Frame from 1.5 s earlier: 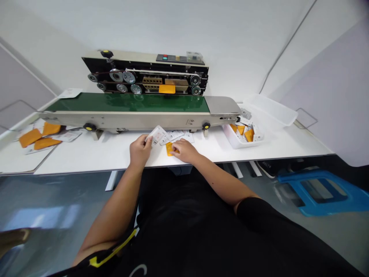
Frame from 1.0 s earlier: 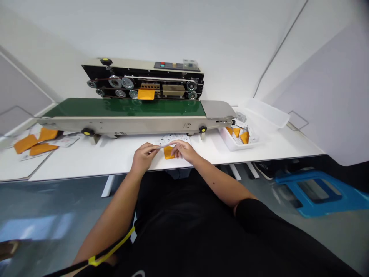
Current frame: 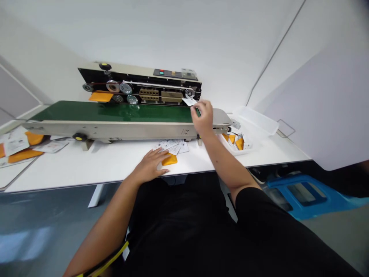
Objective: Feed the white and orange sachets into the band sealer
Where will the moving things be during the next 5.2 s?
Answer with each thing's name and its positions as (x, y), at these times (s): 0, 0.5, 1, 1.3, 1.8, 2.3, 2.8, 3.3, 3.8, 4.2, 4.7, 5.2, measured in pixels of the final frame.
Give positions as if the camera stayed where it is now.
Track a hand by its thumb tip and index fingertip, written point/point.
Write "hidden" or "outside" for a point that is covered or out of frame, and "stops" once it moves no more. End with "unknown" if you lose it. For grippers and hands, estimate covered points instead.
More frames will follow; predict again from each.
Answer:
white sachet: (190, 102) (175, 101) (175, 101) (175, 101) (175, 101) (175, 101) (175, 101) hidden hidden hidden hidden hidden
orange sachet: (170, 160) (163, 156) (154, 144) (160, 154) (201, 104) (182, 102) stops
white sachet: hidden hidden hidden hidden hidden hidden hidden (176, 145) (194, 103) (100, 102) stops
white sachet: hidden hidden hidden hidden hidden hidden (159, 157) (158, 155) (157, 154) (156, 151) (167, 145) (204, 104)
left hand: (168, 170)/(171, 156) (153, 155)/(155, 155) (151, 152)/(148, 153) (161, 161)/(160, 159) (159, 159)/(159, 157) (159, 158)/(159, 156) (162, 161)/(161, 150) (158, 159)/(157, 148) (157, 159)/(156, 149) (157, 158)/(152, 146) (159, 158)/(152, 144) (156, 156)/(155, 149)
right hand: (193, 108)/(192, 110) (170, 158)/(169, 153) (171, 156)/(167, 149) (161, 158)/(160, 156) (207, 101)/(208, 100) (177, 135)/(173, 133) (170, 157)/(161, 154) (177, 142)/(173, 140) (198, 101)/(200, 103) (173, 145)/(171, 142) (172, 144)/(174, 144) (212, 101)/(209, 101)

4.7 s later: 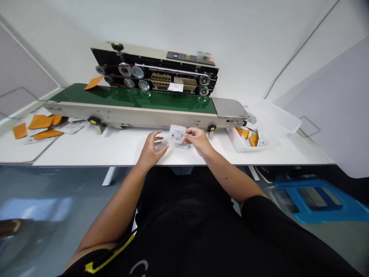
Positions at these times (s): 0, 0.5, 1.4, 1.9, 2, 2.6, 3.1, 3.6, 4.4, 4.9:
white sachet: (178, 134) (219, 92) (176, 85) (176, 85) (176, 85) (176, 85) (176, 85) (176, 85) (176, 85) hidden
white sachet: hidden (182, 143) (180, 143) (192, 136) (197, 135) (215, 90) (197, 89) stops
white sachet: hidden hidden hidden (192, 148) (192, 148) (192, 148) (191, 144) (198, 152) (205, 91) (132, 83)
left hand: (168, 146)/(161, 132) (165, 145)/(164, 137) (166, 145)/(166, 140) (166, 145)/(166, 140) (166, 145)/(166, 140) (164, 145)/(166, 141) (166, 146)/(167, 141) (171, 150)/(171, 145) stops
right hand: (181, 133)/(184, 134) (228, 89)/(224, 89) (179, 149)/(176, 138) (199, 135)/(195, 136) (203, 132)/(198, 135) (220, 88)/(224, 85) (187, 143)/(187, 134) (196, 151)/(194, 149) (201, 96)/(206, 86) (173, 146)/(173, 133)

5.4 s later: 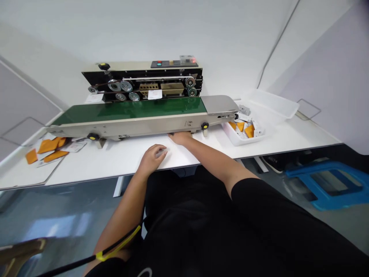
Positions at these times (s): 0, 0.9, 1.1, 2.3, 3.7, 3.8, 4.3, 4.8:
white sachet: hidden (180, 145) (180, 140) (109, 97) stops
white sachet: hidden (166, 150) (165, 150) (164, 157) (181, 92) stops
orange sachet: hidden (172, 139) (170, 140) (170, 140) (170, 140) (170, 140) (167, 146) (168, 135)
left hand: (166, 152)/(166, 150) (172, 155)/(169, 142) (171, 154)/(168, 142) (160, 151)/(164, 145) (160, 148)/(159, 144) (161, 149)/(159, 144) (166, 152)/(163, 144) (162, 151)/(162, 146)
right hand: (166, 134)/(174, 133) (180, 151)/(180, 134) (182, 145)/(179, 134) (164, 166)/(162, 153) (182, 118)/(177, 111) (173, 143)/(168, 135) (168, 150)/(164, 147) (175, 134)/(173, 132)

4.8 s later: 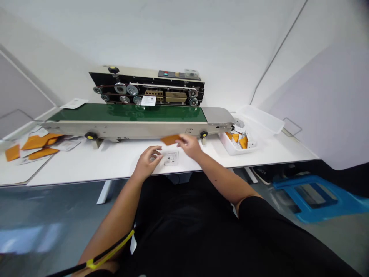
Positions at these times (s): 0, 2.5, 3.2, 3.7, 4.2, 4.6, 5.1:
orange sachet: (171, 139) (99, 103) (99, 103) (99, 103) hidden hidden hidden
white sachet: (171, 158) (200, 100) (172, 102) stops
bunch of white and orange sachets: hidden hidden hidden (245, 139) (248, 134) (266, 122) (164, 161)
left hand: (162, 155)/(162, 150) (165, 158)/(165, 157) (166, 158)/(166, 157) (167, 159)/(166, 158) (166, 158)/(166, 158) (167, 158)/(166, 158) (161, 153)/(163, 147)
right hand: (177, 139)/(175, 137) (204, 102)/(207, 102) (243, 133)/(245, 127) (238, 141)/(243, 135) (251, 138)/(249, 132) (263, 123)/(273, 111) (169, 162)/(160, 159)

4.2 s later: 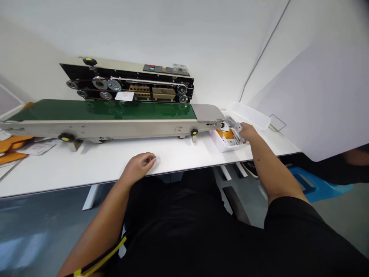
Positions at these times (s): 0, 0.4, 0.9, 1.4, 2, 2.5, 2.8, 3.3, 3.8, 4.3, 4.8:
bunch of white and orange sachets: (238, 132) (253, 120) (152, 163) (158, 156) hidden hidden hidden hidden hidden hidden hidden
white sachet: hidden hidden hidden hidden (156, 156) (190, 103) (193, 99) (172, 100) stops
white sachet: hidden hidden hidden hidden hidden (159, 154) (159, 154) (159, 154) (155, 155) (197, 99) (93, 95)
left hand: (155, 160)/(155, 160) (155, 159)/(155, 159) (148, 154)/(151, 148) (153, 160)/(157, 150) (148, 158)/(152, 153) (153, 157)/(154, 153) (152, 157)/(153, 152) (157, 161)/(158, 151) (150, 156)/(151, 152) (150, 155)/(149, 150) (155, 165)/(157, 153)
right hand: (240, 135)/(238, 129) (250, 121)/(260, 109) (158, 164)/(148, 161) (166, 157)/(153, 155) (163, 156)/(156, 154) (191, 111)/(190, 110) (195, 101)/(199, 100) (177, 127)/(176, 121) (166, 155)/(161, 154) (200, 102)/(200, 101) (175, 132)/(173, 126)

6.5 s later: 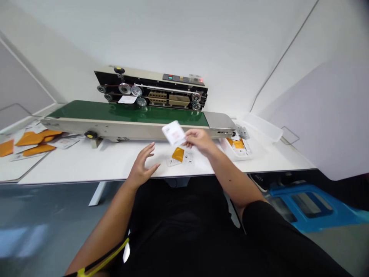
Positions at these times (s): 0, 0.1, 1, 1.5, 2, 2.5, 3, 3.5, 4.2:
white sachet: (174, 133) (195, 111) (180, 105) (180, 105) (180, 105) (180, 105) (180, 105) (180, 105) hidden
white sachet: (172, 162) (172, 162) (173, 172) (174, 172) (188, 130) (201, 104) (185, 106) stops
orange sachet: (178, 155) (178, 155) (178, 155) (178, 155) (178, 155) (175, 161) (160, 157) (186, 117) (192, 105)
left hand: (159, 163)/(157, 147) (159, 163)/(157, 148) (171, 177)/(174, 170) (167, 173)/(173, 173) (162, 164)/(161, 154) (171, 178)/(176, 163) (155, 157)/(157, 156) stops
right hand: (185, 138)/(186, 137) (202, 119)/(201, 117) (170, 182)/(165, 162) (171, 182)/(164, 163) (190, 132)/(190, 131) (199, 106)/(202, 107) (179, 142)/(176, 136) (194, 121)/(194, 121) (198, 116)/(198, 114)

